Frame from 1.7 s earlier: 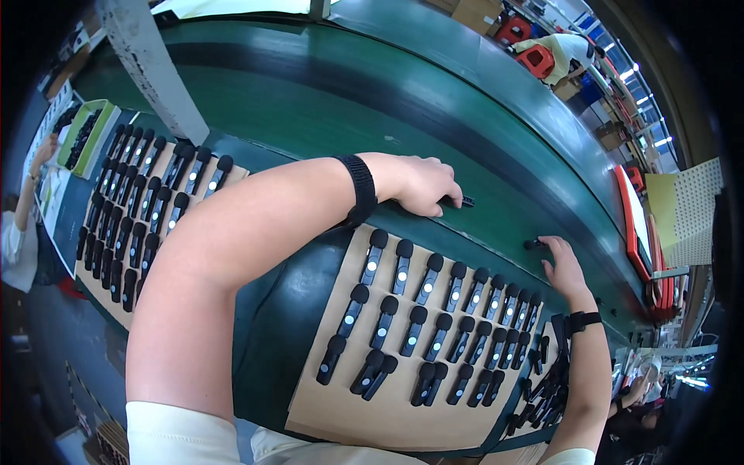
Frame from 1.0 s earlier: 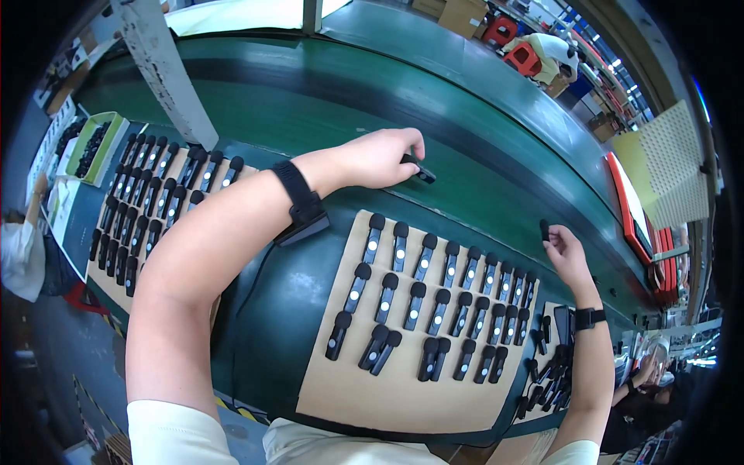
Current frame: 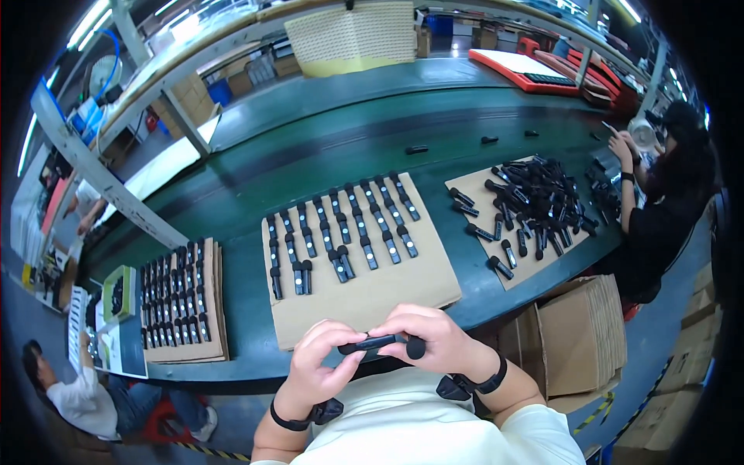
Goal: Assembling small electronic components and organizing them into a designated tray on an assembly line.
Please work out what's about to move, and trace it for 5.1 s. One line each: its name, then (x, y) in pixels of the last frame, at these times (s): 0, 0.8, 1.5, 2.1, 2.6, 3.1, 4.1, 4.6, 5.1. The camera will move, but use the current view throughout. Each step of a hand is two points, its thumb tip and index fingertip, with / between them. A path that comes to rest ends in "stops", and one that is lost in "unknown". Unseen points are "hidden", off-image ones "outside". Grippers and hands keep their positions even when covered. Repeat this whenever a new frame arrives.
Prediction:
small black clip-on microphone: (367, 343) (392, 342) (386, 333) (366, 343) (356, 348) (353, 332) (422, 235) stops
small black clip-on microphone: (414, 345) (416, 352) (405, 346) (393, 347) (401, 350) (417, 340) (470, 271) (445, 286) (362, 331)
left hand: (361, 355)/(360, 338) (382, 353)/(378, 334) (375, 345)/(374, 327) (360, 350)/(358, 335) (355, 354)/(346, 341) (355, 344)/(354, 326) (272, 306)/(269, 297) (308, 316)/(302, 302) (323, 325)/(312, 307)
right hand: (380, 356)/(372, 330) (405, 350)/(401, 331) (389, 341)/(391, 323) (376, 349)/(373, 332) (368, 351)/(363, 336) (365, 338)/(356, 324) (444, 259)/(437, 243) (422, 288)/(411, 270) (338, 323)/(326, 299)

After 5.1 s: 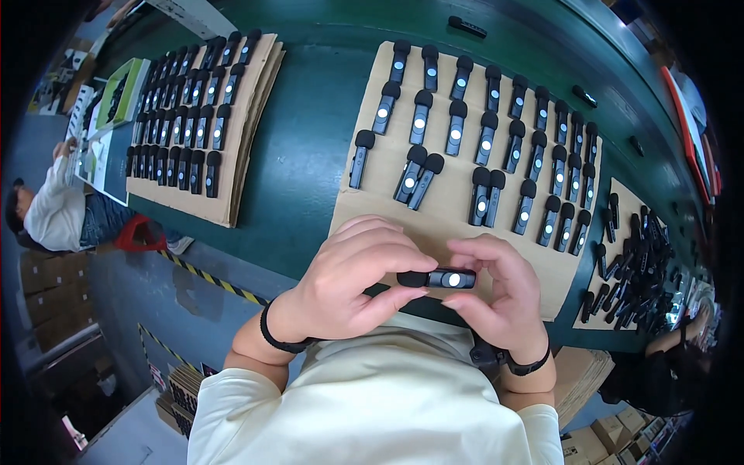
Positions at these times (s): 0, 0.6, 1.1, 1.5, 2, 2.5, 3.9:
small black clip-on microphone: (438, 279) (445, 278) (452, 283) (429, 278) (349, 233) (355, 219) (367, 218)
small black clip-on microphone: (467, 26) (467, 26) (467, 26) (467, 26) (467, 26) (467, 26) outside
small black clip-on microphone: (636, 145) (636, 145) (636, 145) (636, 145) (636, 145) (636, 145) (559, 109)
left hand: (422, 291)/(424, 261) (427, 289)/(434, 261) (431, 291)/(442, 266) (418, 282)/(424, 258) (315, 215)/(314, 197) (312, 188)/(312, 171) outside
right hand: (440, 293)/(449, 256) (448, 288)/(463, 261) (454, 290)/(465, 264) (440, 293)/(453, 269) (367, 271)/(353, 257) (367, 264)/(352, 245) (589, 107)/(588, 96)

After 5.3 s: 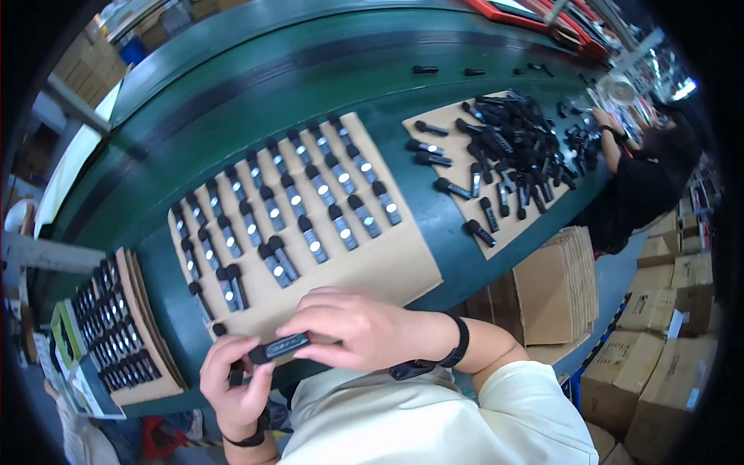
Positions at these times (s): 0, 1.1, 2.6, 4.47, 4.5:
small black clip-on microphone: (237, 372) (269, 367) (250, 365) (275, 316) (275, 316)
small black clip-on microphone: (279, 348) (286, 338) (237, 327) stops
left hand: (277, 359)/(257, 342) (300, 349)/(284, 331) (274, 364)/(243, 340) (223, 299)/(207, 291) (224, 299)/(208, 290)
right hand: (306, 352)/(280, 325) (318, 342)/(297, 315) (283, 365)/(263, 341) (307, 333)/(286, 328) (308, 333)/(287, 327)

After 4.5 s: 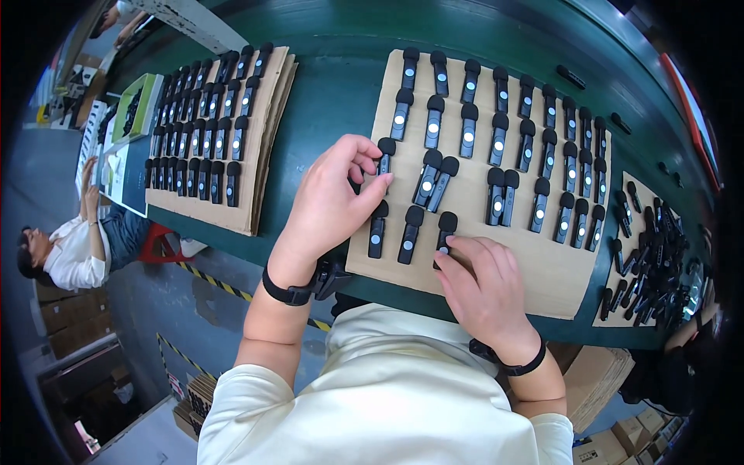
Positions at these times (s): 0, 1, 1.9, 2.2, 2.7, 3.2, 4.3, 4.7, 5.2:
small black clip-on microphone: (570, 77) (570, 77) (523, 28) (559, 101) (538, 286) (535, 296) (522, 288) (495, 270) (474, 254)
small black clip-on microphone: (621, 122) (605, 107) (556, 40) (627, 132) (587, 297) (586, 305) (567, 302) (517, 324) (478, 313)
left hand: (387, 180)/(374, 158) (338, 163)/(327, 154) (333, 181)/(325, 168) (355, 217)/(344, 196) (505, 292)/(521, 266) (505, 292)/(516, 276) (489, 295)/(505, 276) (446, 268)/(451, 246) (422, 259)/(423, 242)
right hand: (448, 274)/(442, 257) (609, 117)/(607, 101) (549, 54)/(547, 47) (585, 132)/(574, 120) (531, 283)/(535, 255) (549, 263)/(537, 264) (505, 293)/(524, 264) (486, 292)/(496, 268) (464, 294)/(466, 276)

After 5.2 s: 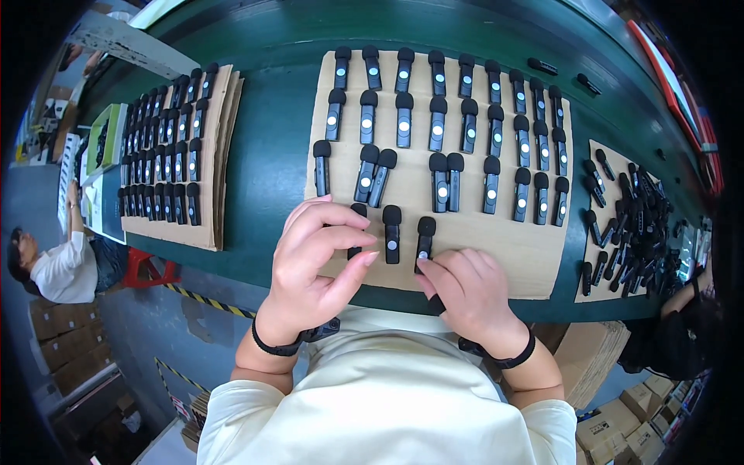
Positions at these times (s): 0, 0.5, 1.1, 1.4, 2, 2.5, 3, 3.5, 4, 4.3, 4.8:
small black clip-on microphone: (437, 303) (443, 300) (437, 281) (441, 283) (438, 285) (450, 284) (455, 249) (454, 243) stops
small black clip-on microphone: (543, 66) (543, 66) (543, 66) (543, 66) (543, 66) (543, 66) (543, 66) (543, 66) (543, 66) (395, 6) outside
small black clip-on microphone: (588, 84) (588, 84) (588, 84) (588, 84) (588, 84) (588, 84) (588, 84) (588, 84) (588, 84) outside outside
left hand: (369, 255)/(365, 238) (430, 313)/(439, 294) (421, 302)/(415, 268) (424, 296)/(425, 264) (429, 297)/(431, 265) (433, 292)/(435, 266) (325, 240)/(314, 225) (253, 112)/(253, 103) (351, 29)/(344, 22) (380, 36)/(378, 25) (348, 20)/(353, 22)
right hand: (426, 285)/(423, 267) (420, 287)/(418, 246) (442, 293)/(447, 267) (438, 291)/(452, 261) (437, 291)/(450, 268) (452, 294)/(457, 274) (459, 285)/(452, 273) (531, 260)/(534, 231) (549, 51)/(535, 38) (506, 48)/(487, 41) (593, 59)/(584, 33)

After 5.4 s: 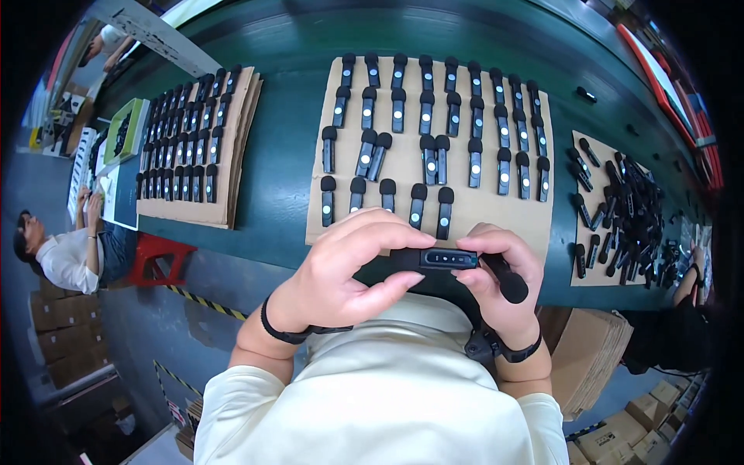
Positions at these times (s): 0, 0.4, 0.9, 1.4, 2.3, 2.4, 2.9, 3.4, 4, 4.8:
small black clip-on microphone: (435, 258) (431, 273) (467, 238) (464, 230) (473, 205) (473, 205) (473, 205) (473, 205) hidden hidden
small black clip-on microphone: (505, 277) (500, 283) (499, 277) (470, 285) (456, 267) (456, 266) (449, 271) (449, 245) (443, 273) (451, 251)
left hand: (411, 276)/(423, 246) (422, 286)/(431, 258) (410, 265)/(413, 242) (388, 245)/(390, 228) (440, 278)/(440, 238) (441, 277)/(441, 237) (436, 279)/(444, 246) (436, 258)/(444, 229) (438, 227)/(443, 196) (436, 242)/(433, 217)
right hand: (455, 278)/(458, 243) (447, 294)/(456, 257) (474, 255)/(480, 234) (465, 266)/(463, 248) (454, 269)/(462, 236) (453, 268)/(462, 235) (454, 276)/(465, 240) (454, 256)/(465, 229) (458, 226)/(468, 202) (454, 246)/(465, 218)

